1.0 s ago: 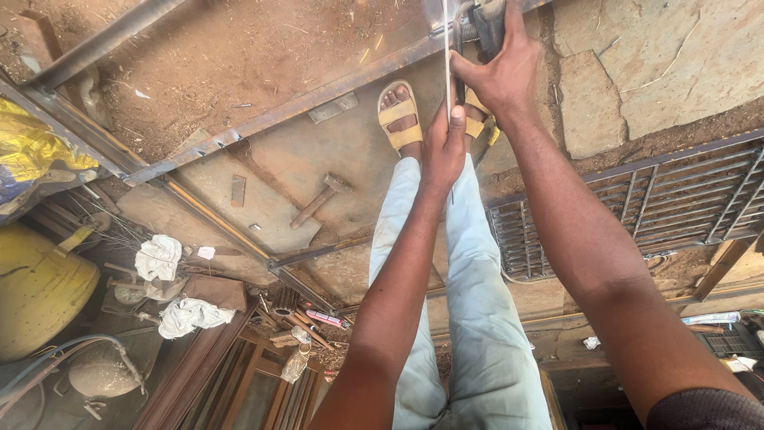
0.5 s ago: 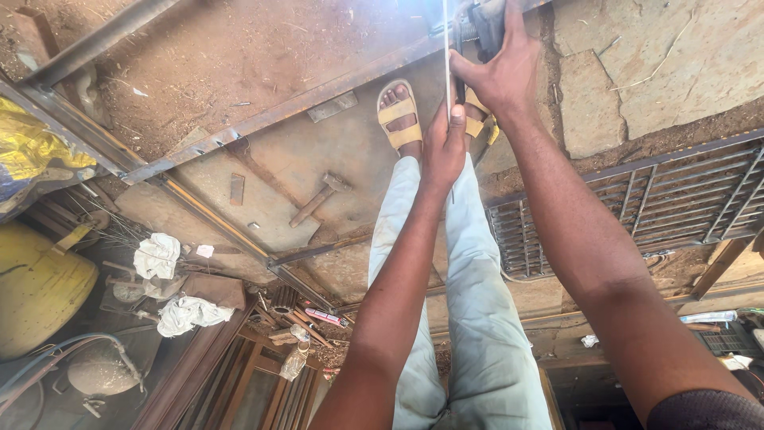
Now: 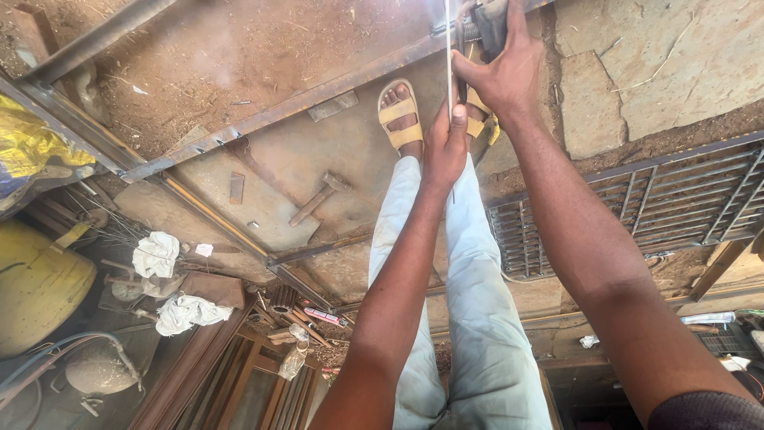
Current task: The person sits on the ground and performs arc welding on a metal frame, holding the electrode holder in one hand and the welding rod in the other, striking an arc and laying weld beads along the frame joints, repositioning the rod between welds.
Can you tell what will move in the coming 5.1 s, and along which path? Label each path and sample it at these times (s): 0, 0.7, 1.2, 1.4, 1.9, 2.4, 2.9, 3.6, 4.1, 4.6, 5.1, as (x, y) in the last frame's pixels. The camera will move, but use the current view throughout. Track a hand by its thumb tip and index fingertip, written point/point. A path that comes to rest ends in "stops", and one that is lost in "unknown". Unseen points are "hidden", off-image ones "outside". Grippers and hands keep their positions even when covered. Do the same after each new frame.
black electrode holder with cable: (489, 26) (489, 28) (501, 28) (501, 5) outside outside outside outside outside outside outside
thin grey welding rod: (449, 66) (448, 65) (449, 64) (454, 30) outside outside outside outside outside outside outside
left hand: (460, 104)/(455, 81) (459, 105)/(453, 80) (457, 113)/(451, 78) (458, 101)/(445, 59) (453, 22)/outside outside outside outside outside outside outside
right hand: (455, 52)/outside (452, 52)/(496, 6) (456, 51)/outside (450, 35)/outside outside outside outside outside outside outside outside

